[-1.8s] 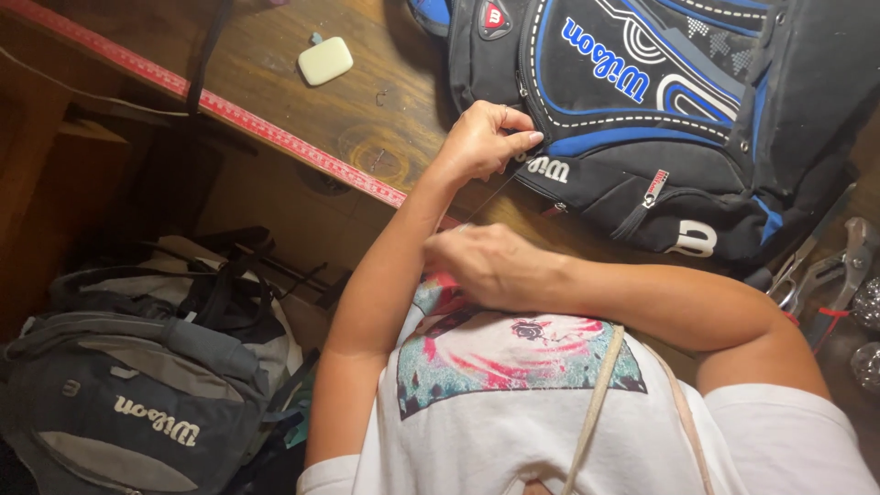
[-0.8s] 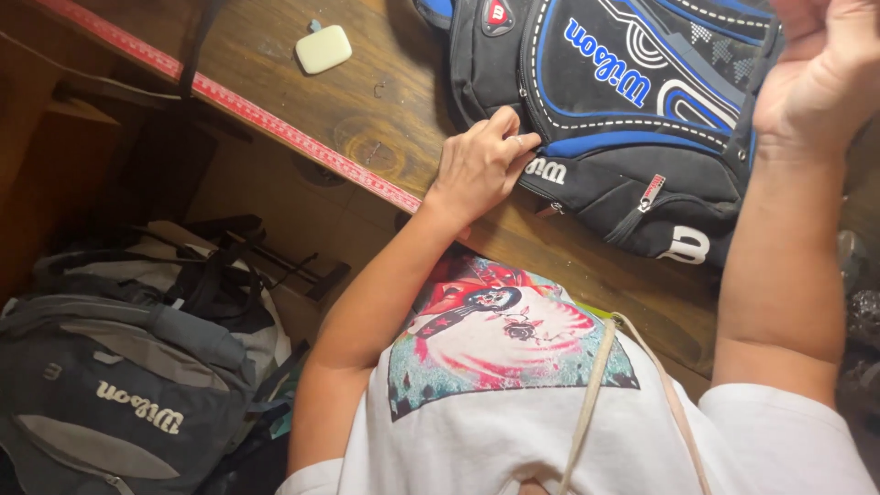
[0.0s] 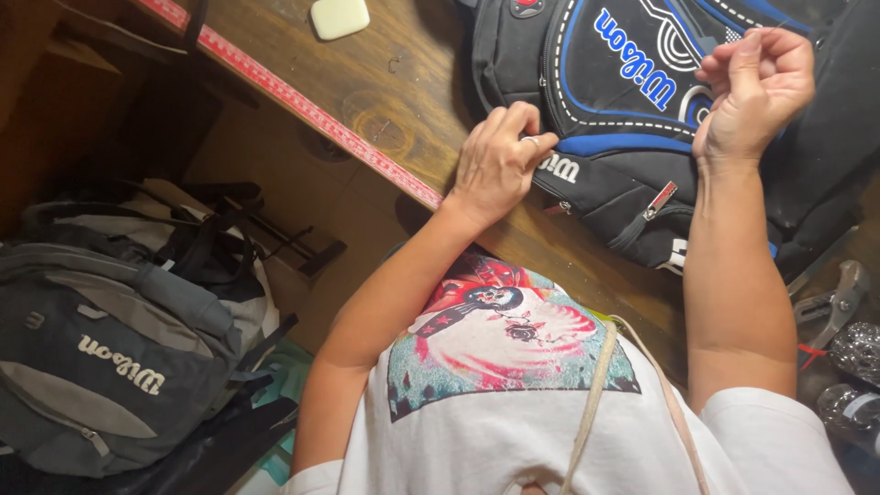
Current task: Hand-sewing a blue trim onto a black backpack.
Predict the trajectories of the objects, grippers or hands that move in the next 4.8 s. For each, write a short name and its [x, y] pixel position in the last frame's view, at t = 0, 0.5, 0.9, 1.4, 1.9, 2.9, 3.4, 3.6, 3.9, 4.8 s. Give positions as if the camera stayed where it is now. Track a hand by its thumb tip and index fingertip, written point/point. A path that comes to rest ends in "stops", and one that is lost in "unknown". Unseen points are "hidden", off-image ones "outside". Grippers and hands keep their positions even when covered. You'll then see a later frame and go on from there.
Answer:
black and blue Wilson backpack: [681, 110] [683, 104] [683, 107] [682, 106] [697, 100] [685, 114] [684, 120] [683, 123] [706, 87] [698, 105]
sewing needle with thread: [729, 39] [735, 31] [738, 34] [737, 33] [598, 98] [599, 105] hidden hidden hidden [618, 101]
left hand: [544, 146]/[550, 144] [569, 149]/[555, 144] [552, 143]/[544, 141] [517, 135]/[517, 141] [525, 93]/[526, 5] [542, 98]/[552, 70] [555, 121]/[552, 94] [554, 150]/[537, 108] [610, 100]/[593, 76] [617, 92]/[602, 76]
right hand: [752, 30]/[753, 38] [754, 27]/[754, 36] [759, 29]/[758, 39] [759, 26]/[760, 35] [576, 132]/[591, 114] [604, 117]/[608, 104] [563, 170]/[603, 164] [575, 170]/[608, 162] [603, 140]/[629, 129] [609, 119]/[608, 109]

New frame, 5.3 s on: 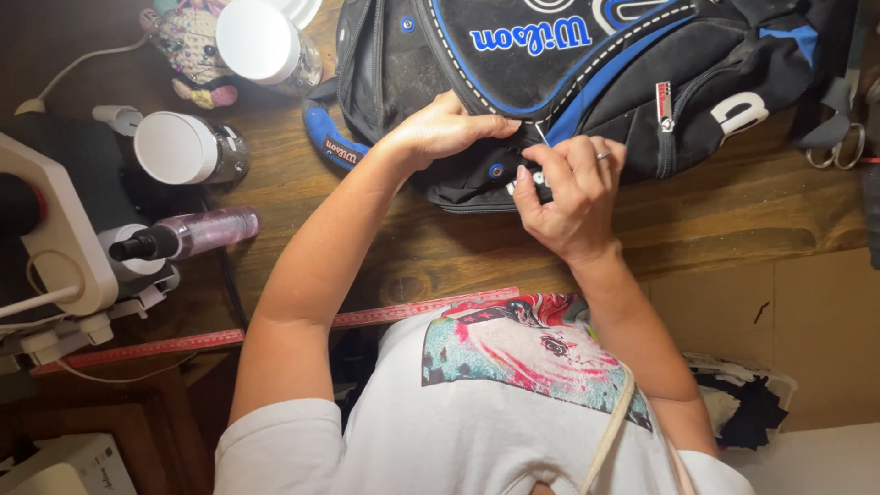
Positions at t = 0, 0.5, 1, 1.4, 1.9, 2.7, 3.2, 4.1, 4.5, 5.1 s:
sewing needle with thread: [540, 135] [531, 139] [521, 159] [515, 173] [506, 168] hidden hidden [537, 158] [542, 135] [527, 160]
left hand: [511, 127]/[511, 124] [497, 135]/[504, 127] [493, 168]/[514, 143] [493, 174]/[511, 151] [493, 167]/[504, 152] [519, 163]/[520, 144] [520, 154]/[522, 135] [527, 163]/[520, 142] [524, 162]/[512, 154] [517, 166]/[508, 158]
right hand: [526, 165]/[529, 154] [519, 172]/[519, 156] [510, 176]/[526, 162] [518, 168]/[530, 167] [511, 166]/[525, 171] [780, 156]/[816, 148] outside [561, 157]/[543, 154] [532, 155]/[541, 160] [529, 156]/[535, 162]

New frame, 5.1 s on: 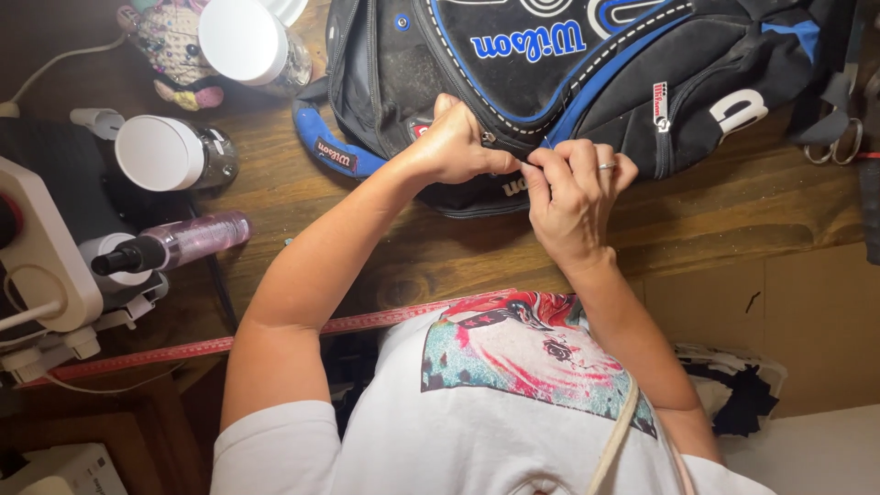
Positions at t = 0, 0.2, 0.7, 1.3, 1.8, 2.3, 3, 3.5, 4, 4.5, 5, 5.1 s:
black and blue Wilson backpack: [594, 58] [602, 49] [593, 48] outside [594, 17] [584, 26] [586, 35] [611, 62] [615, 61] stops
left hand: [514, 167]/[504, 159] [518, 169]/[520, 143] [519, 177]/[502, 157] [536, 127]/[521, 106] [494, 64]/[511, 56] [418, 145]/[440, 123] [486, 141]/[507, 112] [523, 182]/[492, 156] [522, 172]/[509, 152] [518, 163]/[521, 146] [517, 164]/[519, 154] [517, 162]/[517, 156]
right hand: [527, 158]/[533, 164] [533, 158]/[546, 164] [529, 169]/[539, 165] [517, 114]/[515, 100] [191, 46]/[165, 12] [204, 77]/[164, 23] unknown

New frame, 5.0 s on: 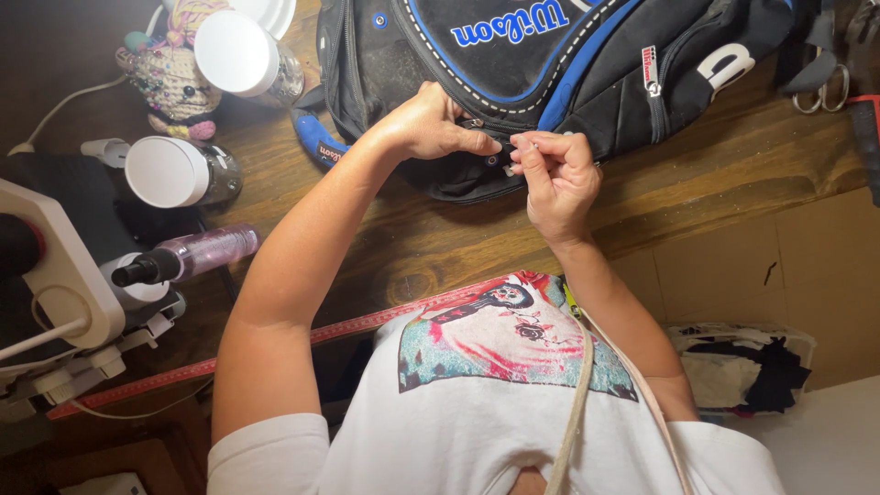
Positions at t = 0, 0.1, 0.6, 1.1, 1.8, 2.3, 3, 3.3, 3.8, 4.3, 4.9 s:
left hand: [494, 148]/[495, 139] [493, 147]/[493, 141] [493, 144]/[486, 146] [493, 147]/[482, 148] [496, 153]/[471, 148] [493, 151]/[465, 141] [498, 149]/[487, 150] [495, 150]/[488, 150] [493, 161]/[459, 143] [486, 152]/[454, 140] [503, 153]/[497, 148]
right hand: [527, 143]/[536, 148] [528, 141]/[537, 148] [525, 146]/[535, 153] [506, 147]/[514, 153] [512, 115]/[518, 113] [513, 120]/[518, 119] [512, 125]/[518, 127] [510, 132]/[517, 128] [517, 117]/[520, 121] [514, 123]/[517, 130] [500, 144]/[506, 138]

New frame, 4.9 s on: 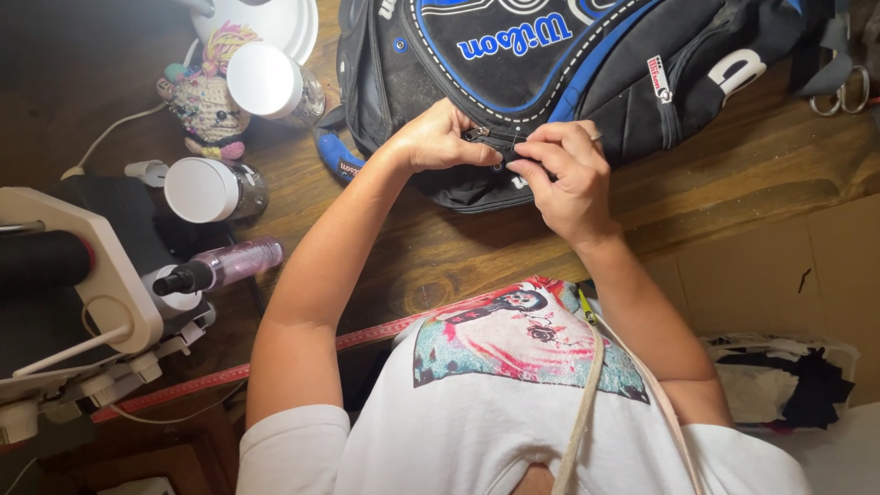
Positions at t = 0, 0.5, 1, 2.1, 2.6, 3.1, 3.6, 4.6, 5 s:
sewing needle with thread: [516, 139] [532, 107] hidden [511, 152] [511, 143] [505, 147] [514, 150] [522, 148] [524, 146]
left hand: [514, 161]/[509, 156] [498, 154]/[503, 150] [507, 119]/[521, 112] [500, 161]/[507, 148] [495, 139]/[461, 151] [497, 159]/[505, 142] [519, 137]/[511, 139] [513, 161]/[515, 144] [512, 156]/[515, 148]
right hand: [511, 153]/[517, 147] [564, 95]/[563, 99] [561, 325]/[555, 320] [516, 145]/[524, 149] [513, 149]/[517, 138] [514, 141]/[518, 145] [514, 147]/[530, 153] [522, 140]/[534, 156] [530, 142]/[538, 150]

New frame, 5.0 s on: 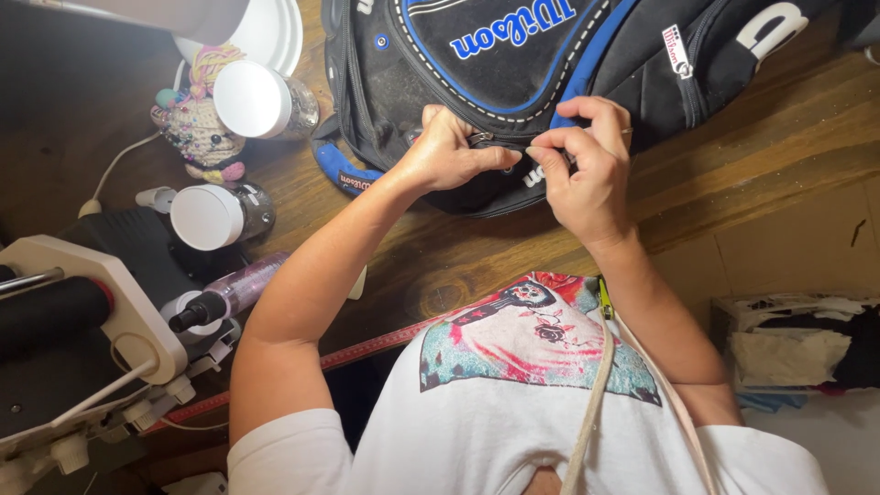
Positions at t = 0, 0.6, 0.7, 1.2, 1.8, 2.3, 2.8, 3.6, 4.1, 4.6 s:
sewing needle with thread: [527, 147] [535, 150] [535, 150] hidden hidden [541, 137] [539, 142] [515, 149] [518, 141] [522, 139]
left hand: [515, 158]/[518, 149] [514, 156]/[510, 157] [513, 156]/[508, 158] [510, 156]/[509, 153] [511, 157]/[517, 145] [514, 154]/[518, 146] [514, 156]/[517, 149] [501, 155]/[504, 150] [490, 158]/[492, 154] [519, 161]/[500, 150]
right hand: [533, 142]/[542, 150] [544, 136]/[553, 154] [542, 136]/[552, 153] [701, 361]/[723, 352] [654, 324]/[664, 325] [546, 136]/[548, 138] [543, 137]/[543, 142] [522, 144]/[516, 146] [523, 137]/[525, 140] [521, 126]/[528, 122]

